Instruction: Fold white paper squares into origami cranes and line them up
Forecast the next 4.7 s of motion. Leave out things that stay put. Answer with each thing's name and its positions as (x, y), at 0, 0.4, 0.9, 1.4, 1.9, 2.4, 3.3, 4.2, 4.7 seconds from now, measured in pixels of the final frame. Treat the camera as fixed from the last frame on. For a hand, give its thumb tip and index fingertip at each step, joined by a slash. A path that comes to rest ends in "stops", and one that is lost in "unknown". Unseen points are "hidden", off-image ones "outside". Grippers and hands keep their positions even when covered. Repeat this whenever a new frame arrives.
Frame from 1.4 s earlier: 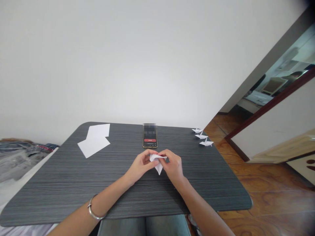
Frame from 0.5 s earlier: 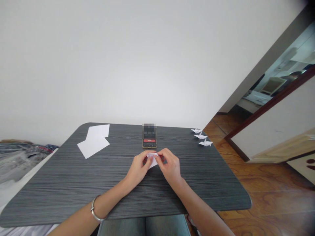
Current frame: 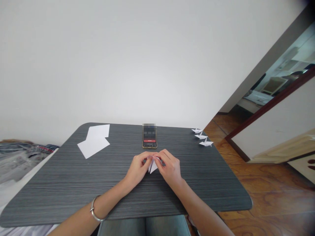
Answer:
partly folded white paper crane: (154, 165) (154, 159) (151, 154) (152, 154) (152, 154) (153, 156) stops
left hand: (153, 157)/(159, 154) (156, 161)/(157, 151) (155, 161)/(154, 147) (156, 164)/(156, 147) (152, 159)/(154, 147) (152, 158)/(153, 147) (149, 157)/(154, 145) (151, 160)/(155, 147) (151, 158)/(155, 148)
right hand: (156, 157)/(153, 159) (162, 153)/(158, 154) (158, 156)/(157, 153) (156, 157)/(156, 151) (159, 156)/(156, 153) (162, 155)/(157, 154) (159, 157)/(155, 152) stops

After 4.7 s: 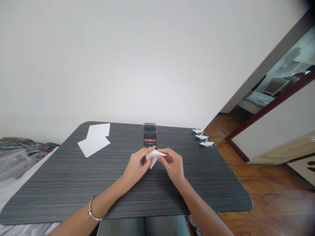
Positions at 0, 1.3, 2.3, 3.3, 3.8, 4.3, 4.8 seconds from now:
left hand: (152, 157)/(156, 147) (151, 157)/(156, 152) (150, 154)/(150, 155) (150, 154)/(151, 153) (148, 154)/(150, 156) (151, 156)/(154, 156) (151, 156)/(154, 151)
right hand: (158, 156)/(157, 152) (161, 155)/(158, 158) (150, 163)/(152, 153) (157, 158)/(154, 158) (157, 159)/(154, 156) (156, 158)/(153, 157) (160, 156)/(155, 152)

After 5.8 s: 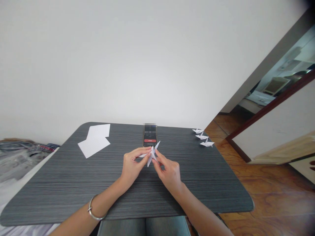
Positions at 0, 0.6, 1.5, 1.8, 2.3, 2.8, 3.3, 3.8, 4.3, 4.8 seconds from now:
partly folded white paper crane: (153, 153) (153, 154) (153, 154) (153, 155) (153, 155) (152, 155) (154, 159) (153, 158) (152, 162) (154, 166)
left hand: (150, 155)/(153, 152) (150, 153)/(151, 149) (149, 154)/(149, 145) (146, 152)/(148, 149) (150, 154)/(152, 151) (152, 152)/(155, 149) (152, 157)/(156, 153) (153, 156)/(154, 155) (155, 160)/(156, 158) (157, 162)/(155, 163)
right hand: (154, 161)/(154, 150) (158, 159)/(156, 150) (158, 158)/(156, 149) (158, 157)/(156, 149) (157, 157)/(157, 146) (155, 158)/(155, 151) (156, 156)/(156, 156) (154, 159)/(157, 162) stops

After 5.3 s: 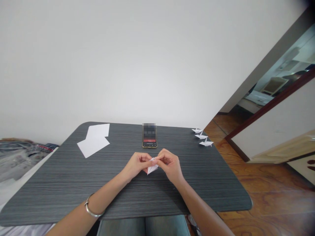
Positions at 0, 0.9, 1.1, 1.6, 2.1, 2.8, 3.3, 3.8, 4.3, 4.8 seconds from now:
partly folded white paper crane: (153, 166) (153, 167) (153, 167) (153, 167) (154, 166) (153, 156) (154, 158) (154, 158) (153, 168) (152, 169)
left hand: (157, 162)/(154, 165) (158, 165)/(154, 168) (158, 167)/(154, 169) (158, 165)/(153, 169) (157, 163)/(156, 165) (152, 156)/(153, 153) (152, 156)/(153, 158) (153, 155)/(151, 150) (157, 160)/(153, 164) (159, 165)/(151, 166)
right hand: (153, 160)/(155, 162) (155, 159)/(156, 162) (156, 158)/(155, 161) (156, 158)/(156, 161) (157, 156)/(158, 162) (156, 156)/(157, 155) (157, 156)/(158, 159) (156, 155)/(161, 152) (154, 157)/(155, 160) (155, 156)/(156, 162)

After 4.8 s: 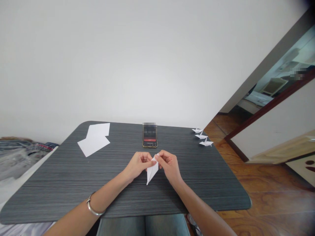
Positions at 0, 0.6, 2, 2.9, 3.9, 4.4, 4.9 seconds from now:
partly folded white paper crane: (153, 168) (153, 168) (150, 154) (156, 154) (154, 156) stops
left hand: (159, 164)/(152, 165) (159, 164)/(152, 166) (150, 150)/(150, 158) (155, 157)/(150, 159) (151, 157)/(152, 159) (150, 158)/(152, 159) (151, 157)/(151, 153)
right hand: (155, 156)/(157, 161) (161, 152)/(158, 160) (157, 154)/(155, 155) (158, 154)/(159, 157) (157, 159)/(155, 162) stops

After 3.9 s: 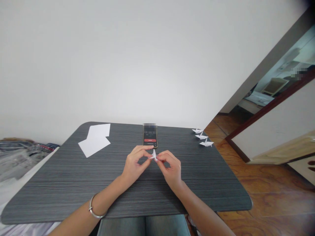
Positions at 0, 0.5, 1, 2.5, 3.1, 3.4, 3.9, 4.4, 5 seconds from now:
partly folded white paper crane: (154, 156) (154, 156) (153, 156) (154, 160) (154, 164) stops
left hand: (151, 157)/(152, 160) (150, 158)/(152, 160) (151, 158)/(151, 154) (157, 158)/(152, 163) (160, 163)/(156, 165) (160, 164)/(155, 166) (159, 162)/(155, 167) (159, 161)/(154, 167) (159, 161)/(153, 165)

